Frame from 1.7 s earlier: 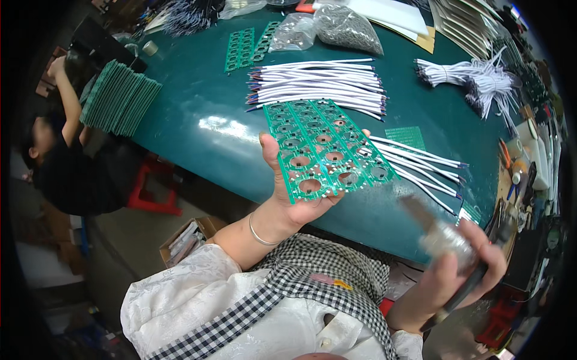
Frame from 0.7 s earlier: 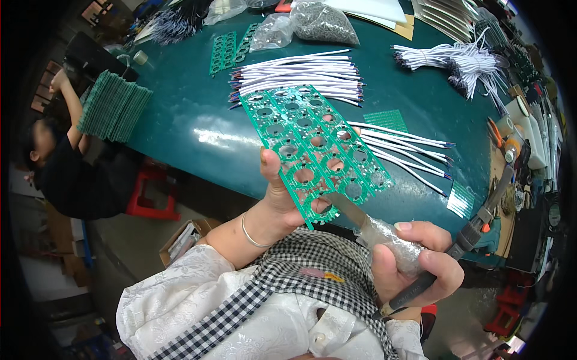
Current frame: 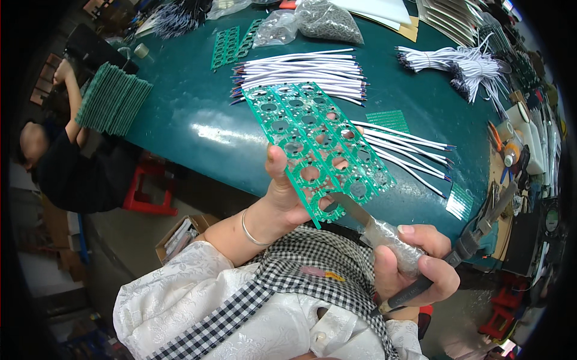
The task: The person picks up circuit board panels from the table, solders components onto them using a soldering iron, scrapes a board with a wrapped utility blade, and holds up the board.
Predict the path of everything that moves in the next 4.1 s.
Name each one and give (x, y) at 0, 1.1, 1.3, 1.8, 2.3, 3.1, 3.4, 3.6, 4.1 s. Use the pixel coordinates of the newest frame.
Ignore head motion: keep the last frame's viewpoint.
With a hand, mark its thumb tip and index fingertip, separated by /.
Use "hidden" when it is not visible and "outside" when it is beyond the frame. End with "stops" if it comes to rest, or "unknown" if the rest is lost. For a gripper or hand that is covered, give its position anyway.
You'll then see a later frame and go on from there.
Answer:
green circuit board panel: (316, 146) (311, 144) (310, 145) (308, 145) (292, 109) (284, 99) (284, 100) (283, 98) (279, 100)
wrapped utility blade: (380, 232) (378, 229) (375, 227) (379, 217) (423, 181) (383, 192) (379, 193) (380, 193) (391, 200)
soldering iron: (463, 247) (458, 241) (451, 235) (447, 201) (448, 203) (414, 188) (408, 187) (408, 188) (424, 203)
left hand: (268, 149)/(338, 119) (270, 147)/(336, 115) (269, 149)/(334, 117) (270, 154)/(335, 114) (260, 123)/(318, 85) (248, 114)/(308, 75) (248, 116)/(308, 76) (249, 114)/(307, 77) (244, 114)/(305, 75)
right hand: (367, 260)/(425, 257) (368, 248)/(419, 254) (369, 246)/(418, 248) (389, 231)/(427, 224) (421, 184)/(442, 181) (389, 193)/(392, 188) (389, 196)/(386, 193) (391, 203)/(387, 198) (406, 211)/(402, 199)

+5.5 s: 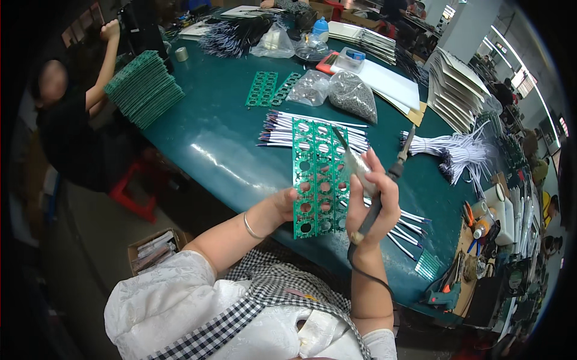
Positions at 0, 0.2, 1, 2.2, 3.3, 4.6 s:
green circuit board panel: (320, 178) (321, 178) (306, 163) (307, 158) (310, 158) (261, 131)
wrapped utility blade: (354, 164) (356, 160) (361, 205) (354, 241) (354, 266) (367, 262)
soldering iron: (392, 175) (391, 171) (406, 231) (381, 264) (376, 274) (390, 273)
left hand: (294, 196)/(340, 170) (296, 194)/(338, 168) (271, 168)/(331, 148) (279, 165)/(330, 146) (283, 162)/(333, 146) (227, 143)/(286, 111)
right hand: (355, 178)/(370, 176) (355, 171)/(366, 169) (360, 219)/(380, 222) (354, 251)/(361, 256) (360, 279)/(358, 276) (365, 270)/(378, 265)

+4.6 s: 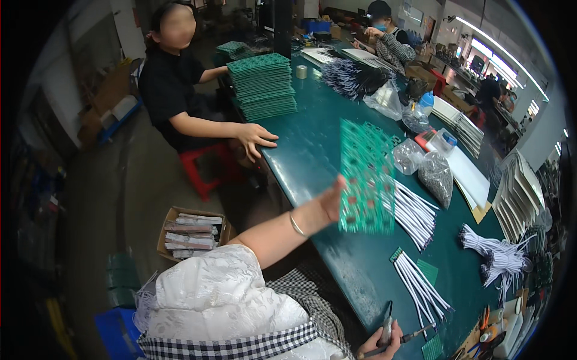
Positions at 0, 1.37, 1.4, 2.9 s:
green circuit board panel: (367, 177) (406, 196) (406, 196) (407, 225)
wrapped utility blade: (388, 324) (401, 324) (402, 324) (396, 327)
left hand: (340, 175)/(389, 170) (389, 190)/(421, 192) (390, 189)/(421, 192) (382, 229)/(425, 223)
right hand: (382, 330)/(395, 329) (398, 324)/(412, 321) (398, 325)/(411, 322) (391, 330)/(405, 328)

